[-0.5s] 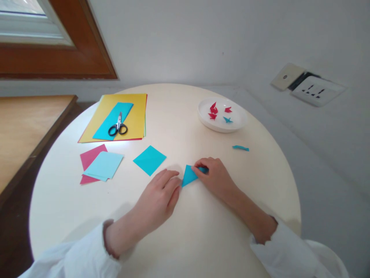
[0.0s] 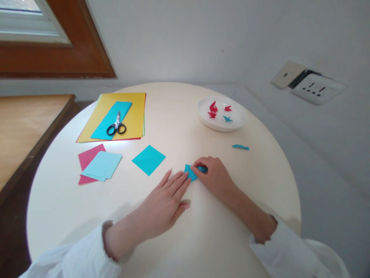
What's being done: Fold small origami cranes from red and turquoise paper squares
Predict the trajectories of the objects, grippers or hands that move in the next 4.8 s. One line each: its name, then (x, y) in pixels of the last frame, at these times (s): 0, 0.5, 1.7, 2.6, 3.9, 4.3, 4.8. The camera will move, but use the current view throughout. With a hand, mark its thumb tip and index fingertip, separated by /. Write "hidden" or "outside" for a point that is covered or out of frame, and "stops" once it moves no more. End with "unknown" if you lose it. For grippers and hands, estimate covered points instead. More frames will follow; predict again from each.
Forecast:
creased turquoise origami paper: (191, 172) (190, 173) (192, 173) (191, 172) (172, 175) (172, 167) (173, 168)
left hand: (189, 204)/(193, 181) (189, 203)/(193, 181) (189, 201)/(193, 179) (180, 200)/(184, 184) (154, 180)/(172, 165) (158, 176)/(169, 154) (160, 171)/(166, 165)
right hand: (193, 167)/(193, 170) (192, 167)/(193, 170) (208, 160)/(208, 159) (194, 187)/(186, 180) (187, 171)/(179, 176) (184, 170)/(177, 168) (179, 177)/(179, 174)

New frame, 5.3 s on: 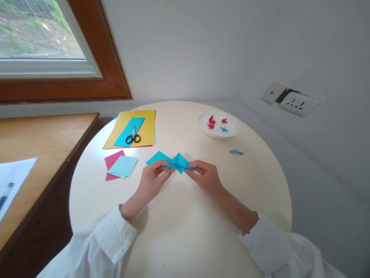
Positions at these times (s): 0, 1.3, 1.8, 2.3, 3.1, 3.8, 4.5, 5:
creased turquoise origami paper: (180, 164) (177, 166) (178, 166) (178, 166) (180, 168) (181, 170) (186, 176) (176, 175)
left hand: (174, 170)/(172, 168) (174, 168)/(169, 173) (176, 169)/(169, 170) (178, 171)/(173, 175) (181, 174)/(175, 180) (184, 177)/(176, 184) (183, 176)/(181, 184) (175, 168)/(172, 175)

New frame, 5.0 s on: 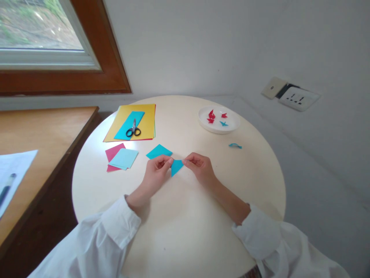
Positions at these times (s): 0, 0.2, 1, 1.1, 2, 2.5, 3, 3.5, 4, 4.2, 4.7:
creased turquoise origami paper: (176, 166) (177, 164) (183, 163) (183, 162) (181, 160) (183, 161) (185, 161) stops
left hand: (175, 159)/(172, 166) (176, 159)/(175, 165) (181, 167)/(181, 172) (180, 166)/(180, 171) (177, 164)/(177, 165) (178, 165)/(178, 166) stops

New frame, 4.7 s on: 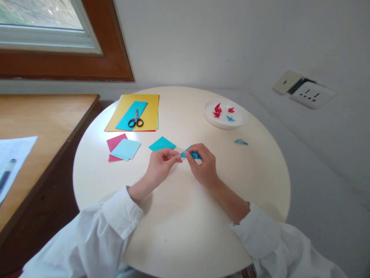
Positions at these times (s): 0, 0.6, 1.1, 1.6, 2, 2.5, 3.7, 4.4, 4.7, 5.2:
creased turquoise origami paper: (190, 154) (192, 153) (191, 154) (192, 154) (191, 155) (191, 155) (186, 155) (181, 151) (181, 152) (173, 155)
left hand: (184, 156)/(180, 158) (184, 154)/(174, 154) (184, 155)/(175, 153) (184, 154)/(176, 155) (185, 157)/(178, 155) (182, 156)/(178, 156) (182, 155)/(174, 156) (179, 155)/(172, 156) (179, 156)/(173, 148) (178, 155)/(180, 151)
right hand: (187, 152)/(187, 156) (189, 150)/(190, 155) (188, 152)/(188, 156) (188, 151)/(189, 155) (186, 152)/(187, 157) (186, 152)/(187, 156) (180, 156)/(181, 154) (183, 155)/(181, 155) (186, 155)/(182, 155) (181, 157)/(179, 155)

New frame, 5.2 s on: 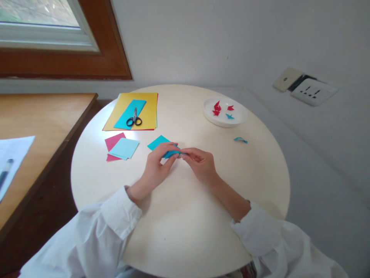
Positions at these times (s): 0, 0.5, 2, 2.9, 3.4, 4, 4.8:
left hand: (177, 154)/(179, 150) (177, 153)/(177, 155) (177, 156)/(176, 157) (179, 155)/(174, 159) (179, 155)/(174, 160) (180, 154)/(174, 159) (178, 154)/(174, 154)
right hand: (180, 156)/(178, 154) (180, 157)/(181, 155) (181, 158)/(183, 160) stops

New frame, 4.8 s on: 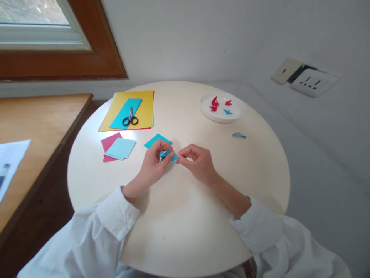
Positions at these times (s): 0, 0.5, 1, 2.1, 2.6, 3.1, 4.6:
creased turquoise origami paper: (169, 156) (169, 157) (168, 155) (164, 153) (167, 154) (172, 150) (178, 148)
right hand: (177, 157)/(180, 159) (176, 157)/(180, 159) (176, 154)/(181, 152) (180, 150)/(182, 149) (178, 152)/(181, 158) (181, 150)/(184, 156) (180, 150)/(176, 153)

